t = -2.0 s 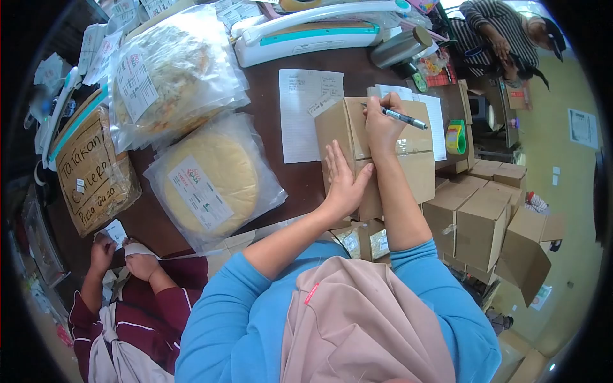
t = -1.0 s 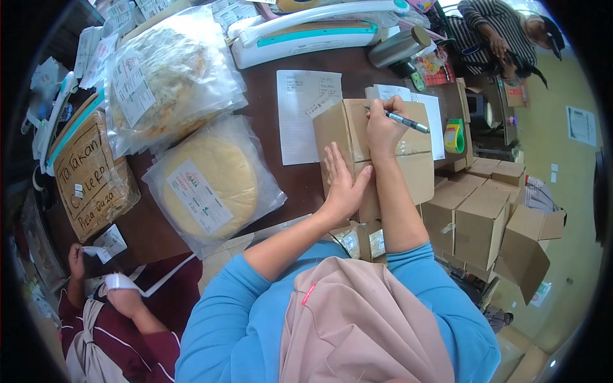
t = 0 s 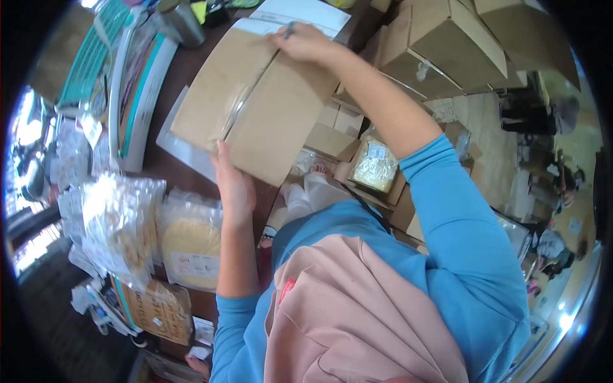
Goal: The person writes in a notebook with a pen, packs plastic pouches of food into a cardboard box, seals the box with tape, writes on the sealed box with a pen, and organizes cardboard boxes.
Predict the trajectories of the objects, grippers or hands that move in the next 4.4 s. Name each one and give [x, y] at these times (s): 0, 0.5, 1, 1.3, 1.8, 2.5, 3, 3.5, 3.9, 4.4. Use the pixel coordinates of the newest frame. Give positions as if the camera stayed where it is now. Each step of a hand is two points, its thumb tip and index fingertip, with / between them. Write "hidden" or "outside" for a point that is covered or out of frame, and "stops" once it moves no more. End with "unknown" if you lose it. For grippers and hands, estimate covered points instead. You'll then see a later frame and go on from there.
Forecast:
taped cardboard box: [254, 103] [307, 117] [369, 152] [375, 170] [406, 206] [434, 252] [447, 272] [440, 301] [434, 333] [436, 351]
pen: [288, 32] [392, 100] [450, 185] [435, 214] [422, 235] [434, 285] [437, 308] [428, 328] [424, 357] [419, 374]
left hand: [224, 143]/[225, 132] [261, 187]/[238, 160] unknown
right hand: [264, 41]/[277, 43] [371, 79]/[369, 81] [441, 155]/[438, 150] [433, 188]/[432, 185] [432, 219]/[429, 218] [446, 275]/[440, 276] [447, 300]/[447, 298] [436, 325]/[436, 324] [430, 356]/[427, 354] [427, 369]/[424, 367]

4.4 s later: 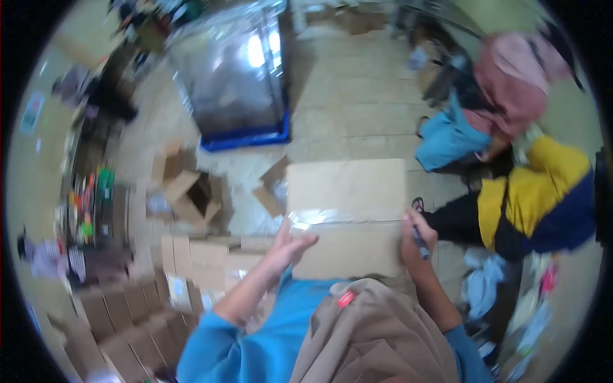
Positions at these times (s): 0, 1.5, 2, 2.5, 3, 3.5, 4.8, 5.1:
taped cardboard box: [347, 218] [254, 65] [181, 94] [154, 87] [143, 66] [132, 72] [77, 157] [75, 173]
pen: [419, 240] [276, 26] [197, 51] [172, 45] [164, 27] [150, 40] [74, 145] [70, 169]
left hand: [312, 237]/[297, 213] [257, 75]/[234, 95] [180, 104]/[171, 128] [148, 97]/[141, 116] [137, 77]/[130, 93] [125, 84]/[121, 93] [78, 155]/[81, 166] [77, 168]/[81, 176]
right hand: [405, 217]/[408, 210] [262, 35]/[262, 40] [187, 63]/[190, 65] [164, 57]/[167, 60] [156, 38]/[158, 40] [143, 48]/[145, 49] [74, 152]/[74, 154] [70, 174]/[71, 176]

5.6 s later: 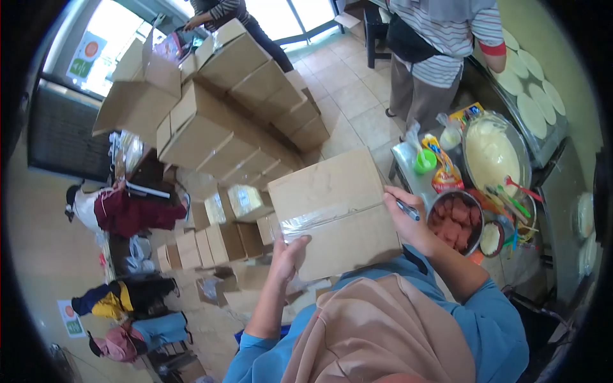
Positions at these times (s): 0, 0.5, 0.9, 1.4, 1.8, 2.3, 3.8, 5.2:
taped cardboard box: [335, 213] [320, 70] [304, 21] [299, 4] [282, 8] [270, 18] [268, 47] [248, 62]
pen: [406, 209] [377, 73] [357, 20] outside outside [282, 6] [278, 36] [254, 55]
left hand: [306, 239]/[296, 221] [300, 99]/[292, 98] [297, 42]/[292, 44] [301, 21]/[293, 30] [289, 19]/[281, 29] [281, 27]/[277, 38] [279, 56]/[278, 63] [253, 64]/[248, 72]
right hand: [388, 195]/[387, 190] [360, 66]/[362, 66] [343, 16]/[346, 18] outside outside/[300, 1] [278, 11]/[278, 13] [274, 39]/[273, 40] [250, 58]/[249, 58]

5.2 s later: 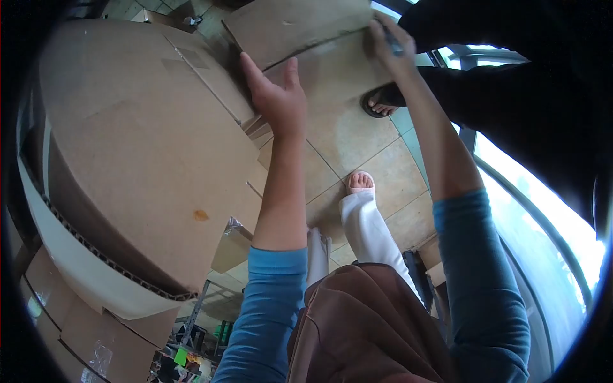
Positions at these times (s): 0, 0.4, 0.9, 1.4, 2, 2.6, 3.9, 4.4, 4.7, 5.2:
taped cardboard box: [306, 43] [288, 43] hidden hidden hidden hidden hidden hidden hidden hidden
pen: [392, 40] [360, 43] [325, 18] outside [87, 106] hidden outside outside [106, 361] [93, 306]
left hand: [301, 63]/[254, 57] [317, 100]/[287, 71] [175, 353]/[136, 349] [89, 193]/[41, 103] unknown
right hand: [371, 24]/[375, 13] [340, 26]/[347, 8] outside [119, 35]/[159, 1] [73, 111]/[79, 76] [136, 60]/[141, 18] outside outside [103, 356]/[107, 353] [94, 308]/[93, 302]

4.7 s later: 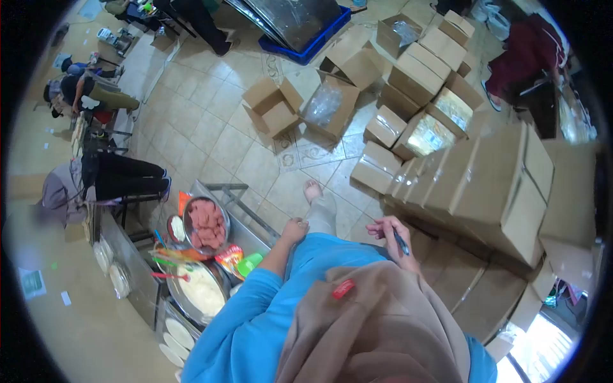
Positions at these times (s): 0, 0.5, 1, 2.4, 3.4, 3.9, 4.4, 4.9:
pen: [399, 241] [318, 110] [315, 104] outside [364, 34] [354, 14] [347, 49] [349, 55]
small empty cardboard box: [273, 109] [273, 109] [274, 107] hidden [236, 61] [235, 53] [235, 52] [242, 54]
open cardboard box with clear plastic inside: [329, 107] [329, 107] [334, 111] outside [399, 54] stops
empty open cardboard box: [354, 57] [354, 57] [354, 57] [354, 57] [355, 54] [344, 8] [344, 52] [345, 54]
large empty cardboard box: hidden [339, 75] [339, 75] [339, 75] [339, 75] [339, 75] [339, 75] [354, 85]
left hand: [308, 224]/[301, 221] [265, 144]/[257, 145] [258, 120]/[252, 122] unknown
right hand: [386, 220]/[376, 221] [309, 106]/[314, 104] [313, 104]/[319, 105] outside [364, 33]/[368, 33] [356, 14]/[351, 9] [344, 47]/[346, 46] [352, 54]/[352, 54]

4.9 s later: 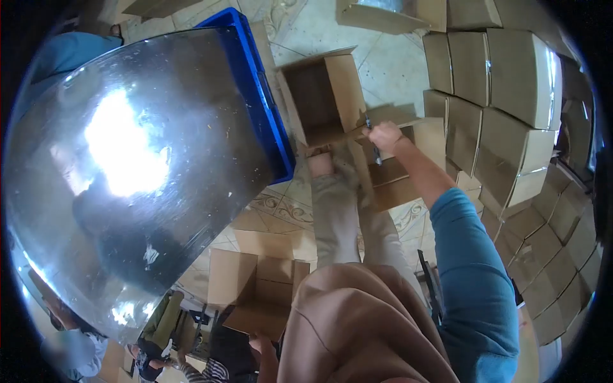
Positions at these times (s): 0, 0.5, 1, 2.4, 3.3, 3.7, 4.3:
pen: [374, 142] [541, 135] hidden hidden hidden hidden hidden
small empty cardboard box: [261, 287] [264, 306] [254, 275] hidden [569, 77] [566, 91] [570, 87]
empty open cardboard box: [323, 98] outside hidden hidden hidden hidden [587, 169]
large empty cardboard box: [404, 168] [337, 210] hidden hidden [562, 102] hidden hidden
left hand: [257, 330]/[256, 330] [241, 329]/[241, 322] [226, 348]/[231, 340] unknown
right hand: [374, 135]/[371, 131] [524, 99]/[524, 77] unknown

